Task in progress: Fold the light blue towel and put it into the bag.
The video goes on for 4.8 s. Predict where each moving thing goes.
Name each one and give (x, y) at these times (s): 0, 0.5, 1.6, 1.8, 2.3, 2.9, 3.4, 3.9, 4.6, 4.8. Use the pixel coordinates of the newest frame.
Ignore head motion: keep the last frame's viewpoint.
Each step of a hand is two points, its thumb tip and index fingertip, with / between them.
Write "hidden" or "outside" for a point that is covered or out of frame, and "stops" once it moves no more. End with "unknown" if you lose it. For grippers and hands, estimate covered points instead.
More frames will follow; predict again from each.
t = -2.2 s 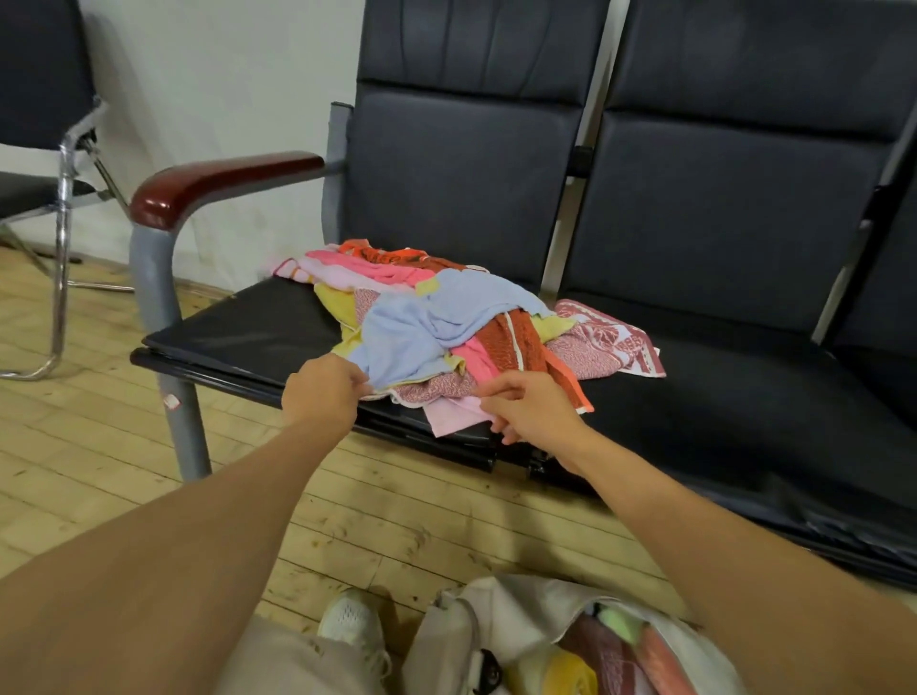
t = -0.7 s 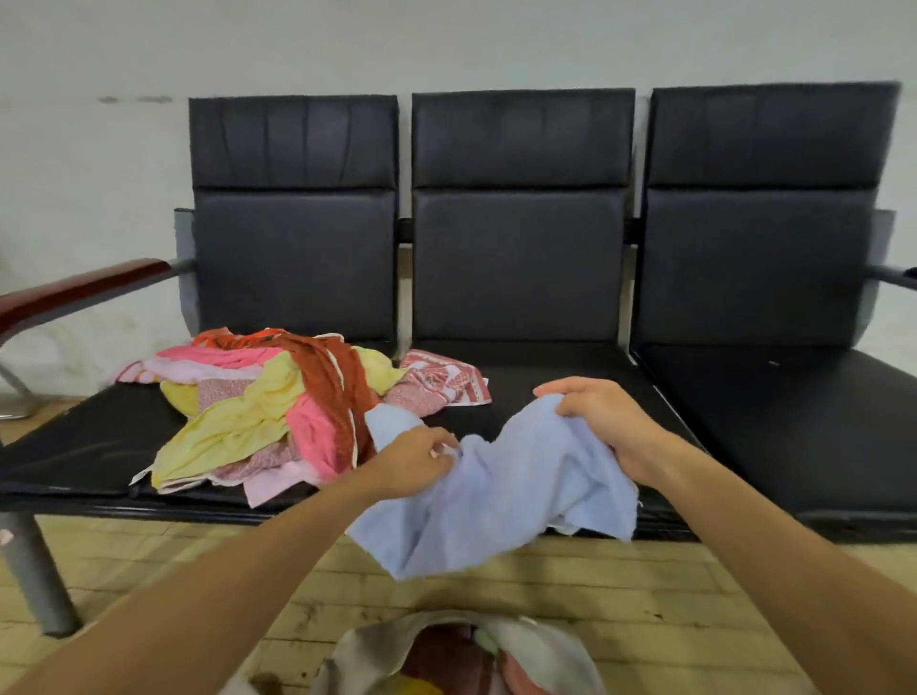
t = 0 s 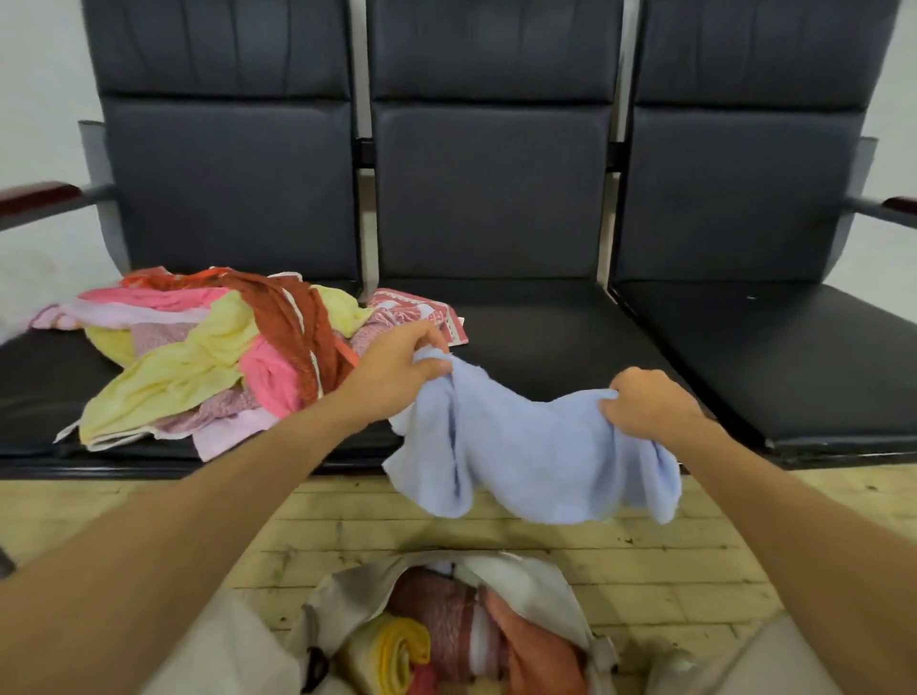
light blue towel: (527, 451) (464, 472) (533, 429) (531, 436) (447, 502) (521, 470) (523, 498) (468, 506) (486, 476) (498, 434)
left hand: (446, 356)/(446, 350) (422, 326)/(418, 317) (509, 392)/(509, 404) (481, 356)/(505, 343) (449, 345)/(459, 360) (407, 322)/(439, 332) (422, 383)/(414, 373) (341, 397)/(331, 397) (341, 339)/(351, 353) (321, 266)/(335, 281)
right hand: (613, 401)/(618, 410) (466, 446)/(491, 451) (575, 316)/(546, 304) (573, 342)/(546, 333) (488, 390)/(470, 403) (561, 356)/(565, 381) (576, 423)/(604, 450) (610, 406)/(603, 382) (659, 341)/(642, 347) (689, 301)/(671, 313)

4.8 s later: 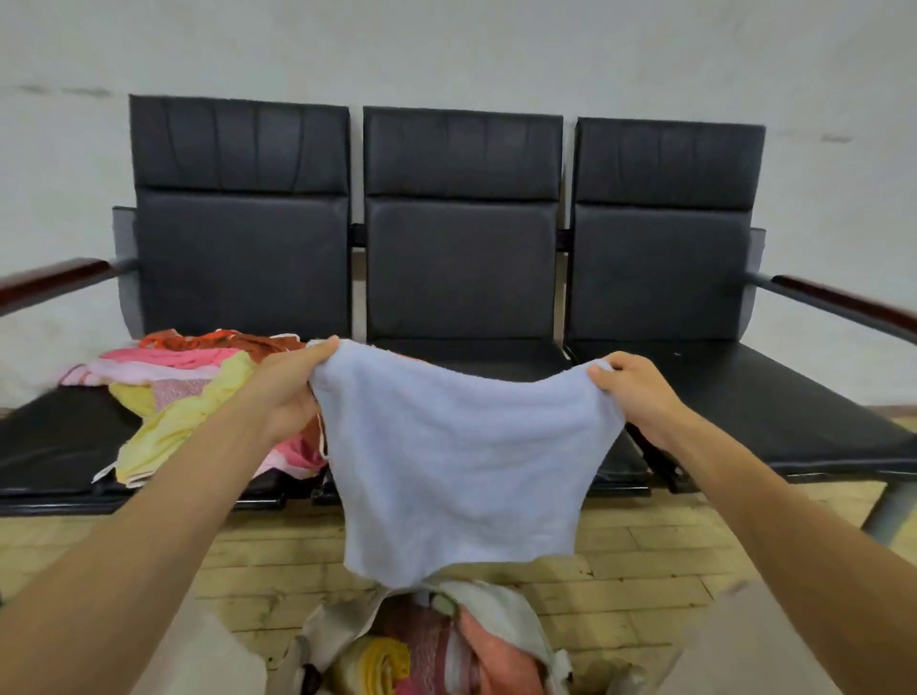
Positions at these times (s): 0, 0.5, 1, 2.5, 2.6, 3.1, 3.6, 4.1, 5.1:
light blue towel: (461, 461) (476, 372) (481, 388) (469, 423) (468, 453) (458, 463) (457, 448) (455, 451) (472, 453)
left hand: (335, 342)/(342, 350) (278, 162)/(282, 182) (304, 193)/(296, 190) (375, 337)/(374, 344) (384, 385)/(384, 393) (376, 459)/(381, 454) (368, 420)/(371, 419) (361, 436)/(361, 458) (374, 402)/(377, 404)
right hand: (592, 363)/(582, 371) (672, 176)/(660, 168) (664, 181)/(656, 166) (565, 327)/(561, 331) (557, 377)/(549, 379) (537, 456)/(520, 445) (550, 417)/(539, 416) (555, 444)/(569, 465) (550, 465)/(553, 459)

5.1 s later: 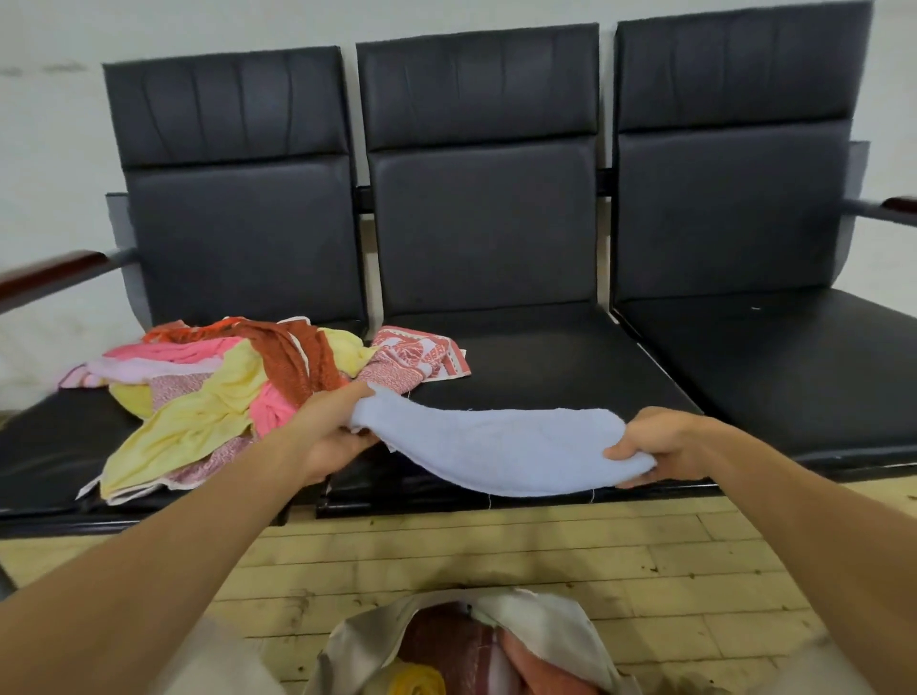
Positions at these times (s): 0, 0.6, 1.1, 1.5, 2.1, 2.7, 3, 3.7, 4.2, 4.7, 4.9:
light blue towel: (504, 449) (582, 451) (560, 446) (511, 438) (481, 503) (486, 435) (491, 464) (495, 479) (499, 485) (495, 481) (488, 457)
left hand: (378, 392)/(385, 393) (596, 385)/(596, 400) (511, 417)/(531, 416) (455, 402)/(473, 387) (444, 480)/(429, 464) (452, 374)/(449, 377) (440, 416)/(459, 393) (445, 440)/(457, 412) (451, 481)/(460, 470) (456, 468)/(452, 450) (451, 449)/(442, 431)
right hand: (606, 459)/(608, 449) (626, 427)/(611, 433) (586, 409)/(598, 431) (530, 401)/(532, 408) (479, 444)/(463, 432) (526, 370)/(522, 366) (543, 401)/(515, 402) (517, 432)/(521, 430) (533, 461)/(522, 442) (534, 468)/(529, 436) (517, 451)/(514, 443)

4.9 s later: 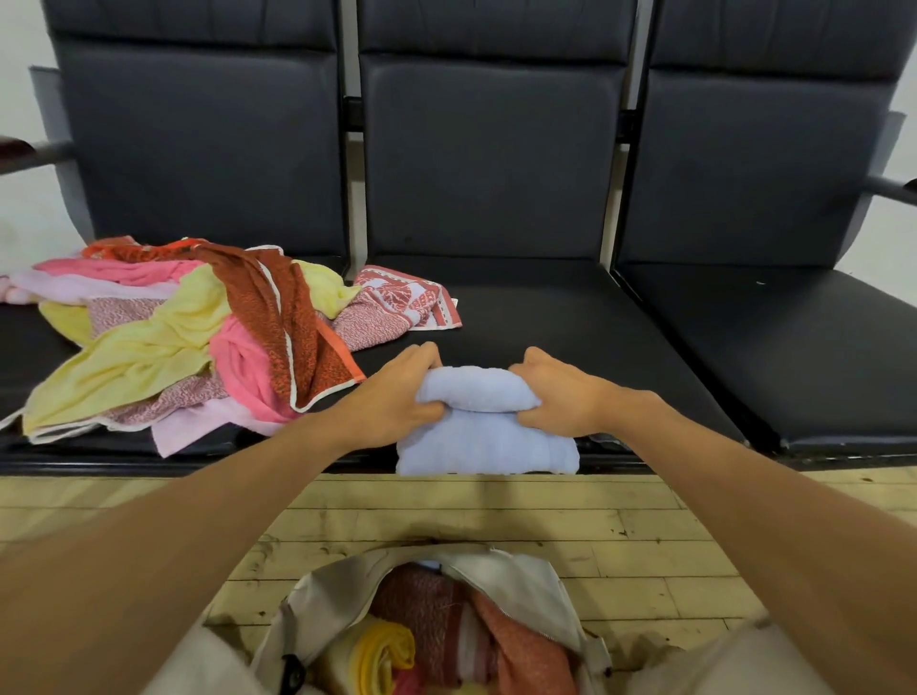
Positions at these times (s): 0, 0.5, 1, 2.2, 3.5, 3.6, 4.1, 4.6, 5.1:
light blue towel: (481, 420) (490, 430) (493, 438) (502, 429) (496, 580) (504, 593) (507, 660) (418, 596) (424, 607)
left hand: (441, 408)/(433, 387) (453, 411)/(479, 376) (459, 418)/(474, 391) (488, 448)/(486, 391) (447, 624)/(450, 569) (459, 641)/(464, 589) (438, 556)/(440, 546) (451, 539)/(449, 545) (432, 559)/(444, 539)
right hand: (514, 415)/(512, 406) (516, 432)/(511, 404) (529, 436)/(519, 412) (524, 439)/(525, 401) (496, 609)/(488, 562) (513, 622)/(507, 582) (514, 682)/(512, 648) (436, 620)/(439, 575) (466, 631)/(460, 588)

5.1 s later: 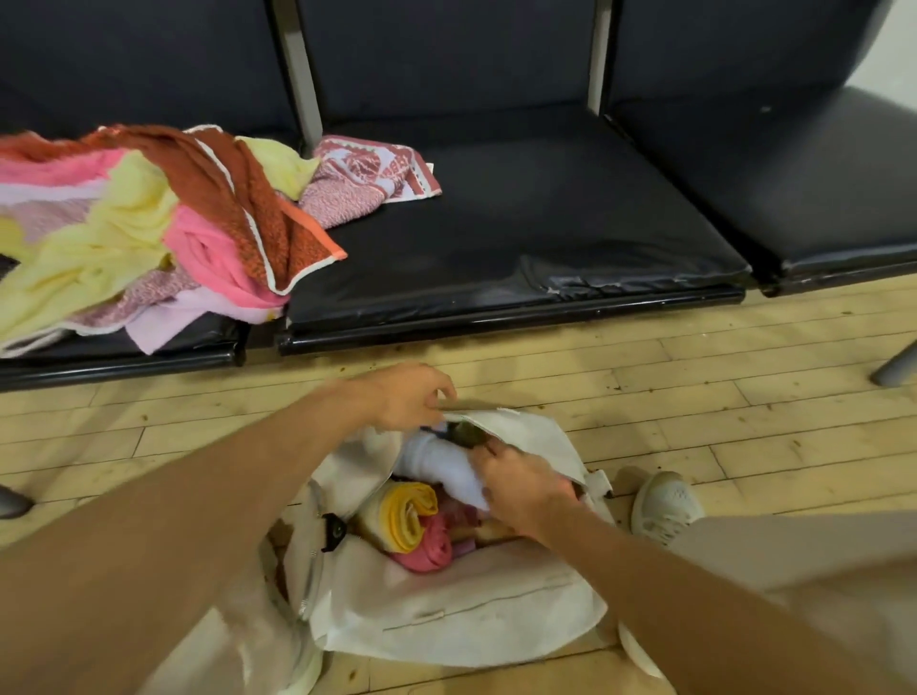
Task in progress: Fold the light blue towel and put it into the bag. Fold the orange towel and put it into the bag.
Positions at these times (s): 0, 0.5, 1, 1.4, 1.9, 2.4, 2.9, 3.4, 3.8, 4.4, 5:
orange towel: (229, 198) (229, 198) (227, 187) (264, 165) (379, 184) (383, 237) (412, 264) (432, 259) (456, 245) (512, 304) (535, 307)
left hand: (444, 420)/(453, 402) (300, 308)/(321, 288) (156, 294)/(180, 276) (194, 244)/(223, 238) (375, 182)/(366, 179) (399, 245)/(380, 227) (415, 249)/(437, 246) (381, 273)/(395, 275) (401, 278)/(384, 283) (391, 339)/(392, 328) (450, 298)/(430, 309)
right hand: (483, 477)/(472, 444) (416, 306)/(392, 302) (248, 271)/(270, 271) (322, 122)/(315, 151) (551, 95)/(520, 121) (501, 297)/(527, 315) (439, 218)/(442, 256) (501, 220)/(516, 249) (541, 157)/(515, 169) (659, 173)/(651, 171) (656, 146)/(634, 158)

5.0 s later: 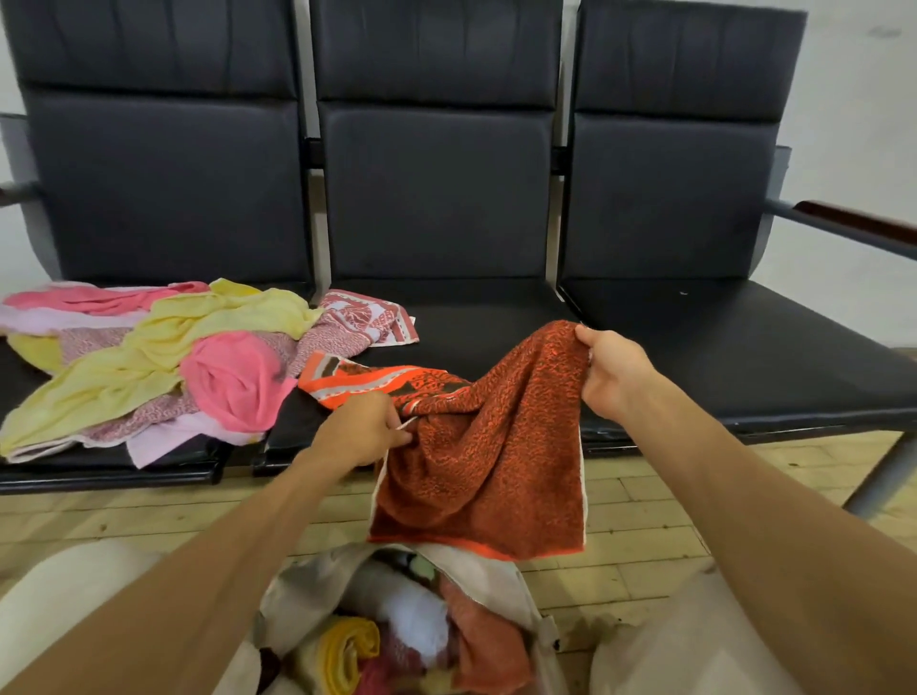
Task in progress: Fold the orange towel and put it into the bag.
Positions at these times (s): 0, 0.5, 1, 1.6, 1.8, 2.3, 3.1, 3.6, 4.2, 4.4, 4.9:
orange towel: (487, 444) (425, 447) (412, 446) (422, 449) (399, 438) (417, 461) (404, 425) (417, 445) (411, 450) (420, 450) (397, 442)
left hand: (407, 434)/(389, 443) (321, 357)/(333, 377) (302, 383)/(311, 385) (298, 349)/(302, 364) (228, 339)/(218, 336) (296, 386)/(308, 389) (188, 306)/(193, 311) (259, 367)/(271, 318) (238, 331)/(254, 331) (261, 396)/(278, 358) (236, 326)/(268, 351)
right hand: (567, 333)/(554, 338) (583, 323)/(578, 326) (551, 316)/(555, 310) (580, 324)/(572, 331) (598, 319)/(599, 303) (585, 315)/(572, 295) (585, 333)/(557, 321) (560, 362)/(555, 336) (563, 320)/(566, 320) (541, 389)/(546, 341) (535, 364)/(526, 379)

